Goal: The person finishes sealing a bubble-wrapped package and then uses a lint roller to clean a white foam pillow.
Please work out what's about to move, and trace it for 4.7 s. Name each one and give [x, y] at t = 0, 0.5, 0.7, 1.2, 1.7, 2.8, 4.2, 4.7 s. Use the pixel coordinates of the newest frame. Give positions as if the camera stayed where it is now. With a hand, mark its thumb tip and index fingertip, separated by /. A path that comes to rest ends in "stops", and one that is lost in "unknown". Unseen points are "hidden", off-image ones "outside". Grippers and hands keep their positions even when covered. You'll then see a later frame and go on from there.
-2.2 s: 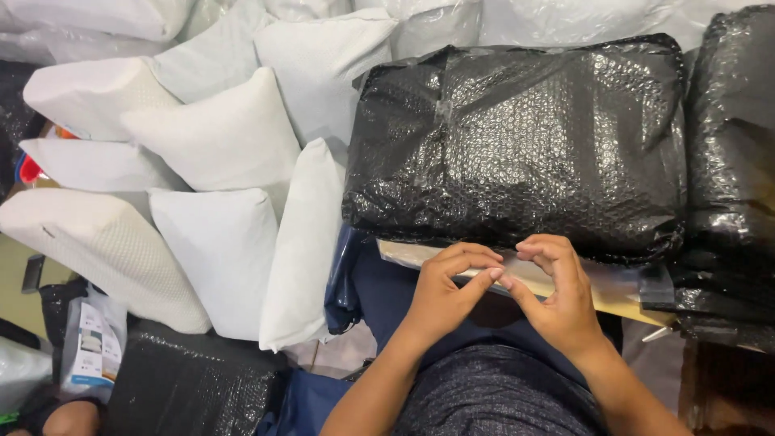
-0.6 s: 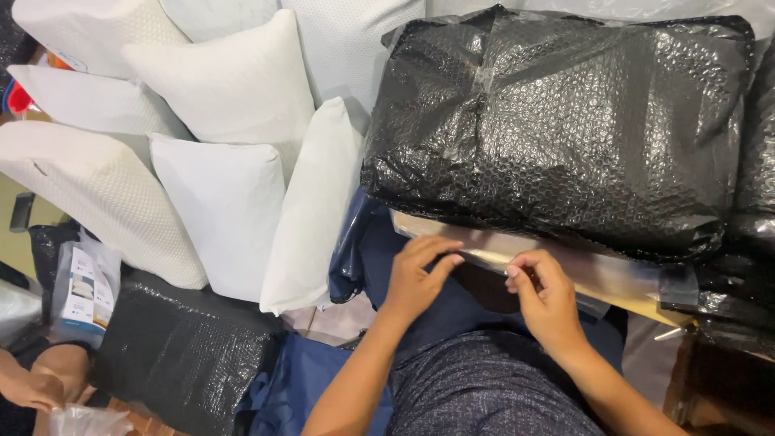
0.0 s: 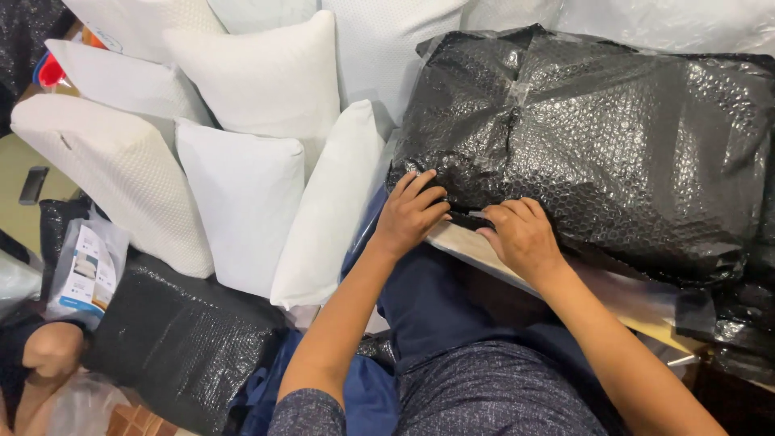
left hand: [455, 214]/[445, 206] [453, 212]/[448, 205] [455, 209]/[450, 203] [455, 204]/[448, 205] [453, 205]/[448, 204] [452, 203]/[448, 203] [474, 227]/[472, 228] [470, 228]/[472, 232]
right hand: [480, 226]/[488, 216] [484, 214]/[488, 209] [484, 214]/[489, 206] [480, 218]/[485, 220] [464, 217]/[470, 219] [463, 213]/[472, 217] [478, 232]/[479, 229] [481, 236]/[475, 237]

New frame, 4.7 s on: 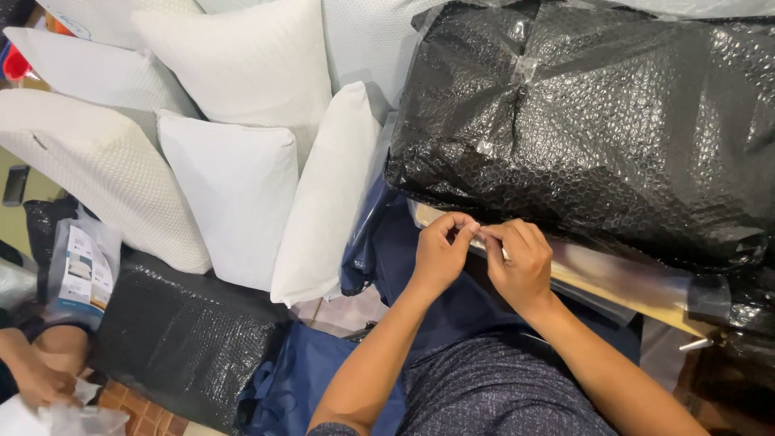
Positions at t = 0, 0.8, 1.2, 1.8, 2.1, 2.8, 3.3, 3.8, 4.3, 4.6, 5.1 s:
left hand: [475, 221]/[477, 225] [452, 208]/[455, 184] [454, 195]/[453, 168] [451, 201]/[449, 174] [447, 194]/[445, 170] [446, 189]/[443, 169] [446, 189]/[443, 168] stops
right hand: [487, 230]/[482, 232] [494, 213]/[506, 190] [485, 208]/[483, 207] [468, 202]/[469, 194] [471, 200]/[468, 199] [460, 198]/[457, 201] [460, 194]/[458, 198] [460, 190]/[462, 195] [458, 189]/[469, 192] [462, 188]/[484, 184] [463, 191]/[479, 184]

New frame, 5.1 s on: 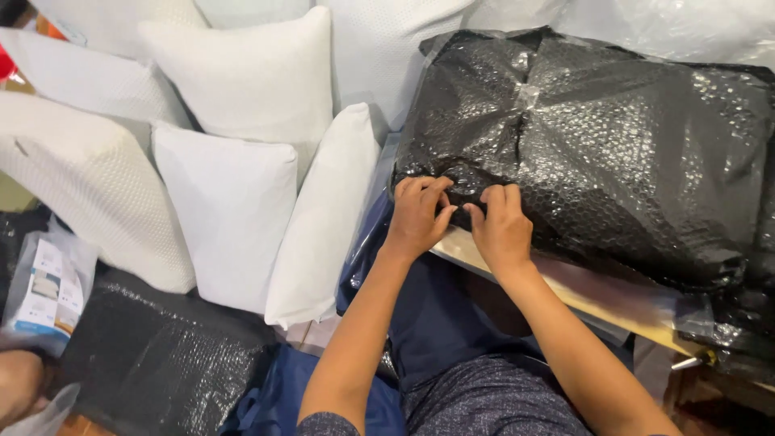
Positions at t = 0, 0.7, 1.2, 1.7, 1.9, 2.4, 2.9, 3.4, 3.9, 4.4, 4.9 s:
left hand: [452, 208]/[451, 181] [544, 275]/[547, 252] [602, 309]/[621, 291] [619, 316]/[652, 309] [617, 307]/[654, 282] [654, 278]/[655, 258] [655, 257]/[647, 247] [657, 258]/[656, 248] [652, 258]/[651, 249] [644, 254]/[647, 250] [640, 253]/[647, 248]
right hand: [468, 209]/[486, 202] [579, 290]/[587, 267] [611, 302]/[619, 281] [621, 312]/[630, 298] [623, 311]/[626, 299] [686, 298]/[708, 292] [673, 271]/[701, 259] [672, 274]/[696, 268] [671, 266]/[705, 258] [677, 284]/[687, 282] [661, 263]/[669, 262]

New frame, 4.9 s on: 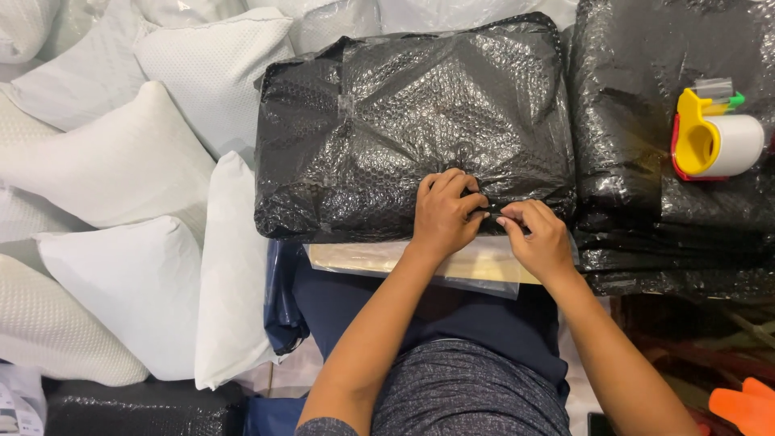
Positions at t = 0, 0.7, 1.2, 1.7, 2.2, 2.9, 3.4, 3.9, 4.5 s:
black bubble-wrapped package: [415, 136] [415, 136] [415, 136] [415, 136] [415, 136] [429, 139] [423, 176] [404, 170] [366, 170]
left hand: [482, 214]/[482, 208] [482, 212]/[481, 205] [483, 213]/[484, 204] [486, 219]/[487, 196] [462, 225]/[472, 192] [255, 197]/[254, 193] [226, 215]/[230, 210] [220, 220]/[232, 205] [93, 256]/[163, 217]
right hand: [500, 217]/[504, 214] [497, 210]/[520, 204] [496, 225]/[495, 212] [503, 235]/[499, 216] [524, 227]/[528, 208] [536, 206]/[569, 192] [536, 160]/[561, 139] [521, 122]/[510, 100] [508, 101]/[487, 80]

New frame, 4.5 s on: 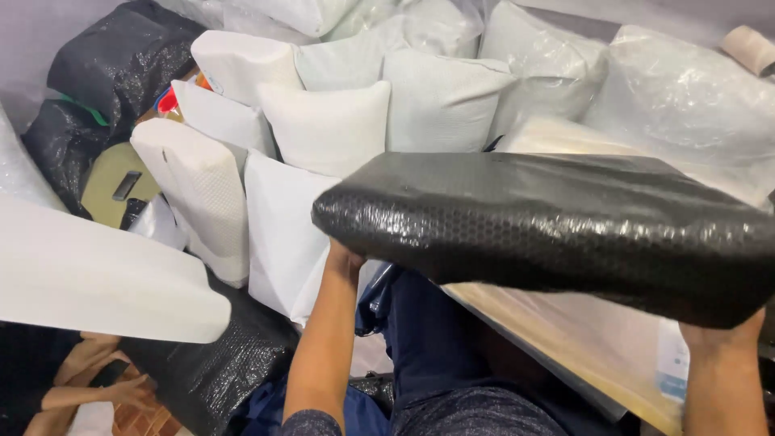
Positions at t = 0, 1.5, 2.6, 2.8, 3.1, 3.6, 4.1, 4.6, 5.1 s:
black bubble-wrapped package: [551, 230] [320, 298] [180, 390] [183, 388] [177, 382] [177, 382] hidden hidden hidden
white contoured foam pillow: [97, 276] [97, 276] [165, 247] [177, 242] [182, 214] [460, 209] [642, 256] stops
left hand: [319, 191]/[362, 186] [203, 381]/[190, 389] [283, 386]/[264, 370] [292, 378]/[268, 369] [264, 359]/[251, 362] [275, 279]/[275, 250] [408, 224]/[404, 213] [438, 213]/[432, 200] [555, 261]/[556, 226]
right hand: [743, 237]/[723, 209] [431, 257]/[461, 225] [271, 228]/[310, 187] [267, 224]/[299, 202] [278, 226]/[299, 224] [590, 310]/[596, 271] [722, 410]/outside [670, 373]/[730, 380] [706, 311]/[739, 303]

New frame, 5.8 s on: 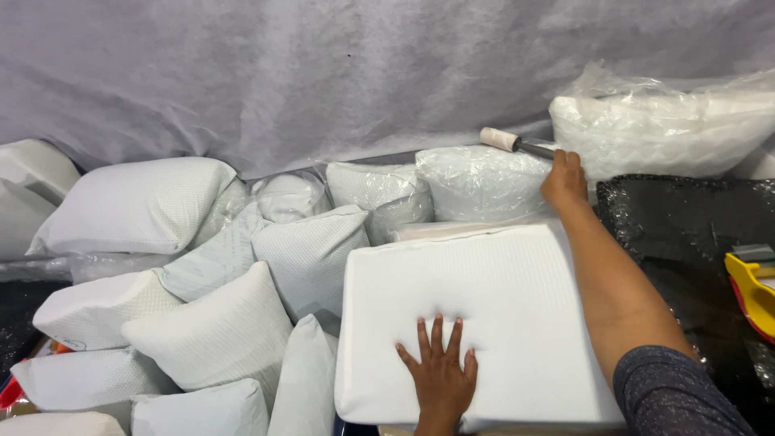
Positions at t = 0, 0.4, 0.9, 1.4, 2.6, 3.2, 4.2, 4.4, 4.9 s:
lint roller with gray handle: [518, 144] [516, 145] [514, 143] [594, 263] [478, 368] [477, 379] [460, 363] [576, 290] [451, 271]
left hand: [471, 353]/[460, 320] [469, 349]/[457, 317] [471, 344]/[457, 312] [472, 347]/[461, 317] [358, 366]/[343, 367] [357, 371]/[344, 371] [354, 379]/[346, 373] [355, 381]/[337, 366] [363, 374]/[346, 339]
right hand: [556, 179]/[557, 157] [548, 165]/[560, 158] [540, 157]/[550, 155] [580, 306]/[580, 292] [494, 410]/[499, 392] [494, 415]/[499, 403] [487, 393]/[469, 364] [575, 312]/[579, 293] [462, 294]/[459, 270]

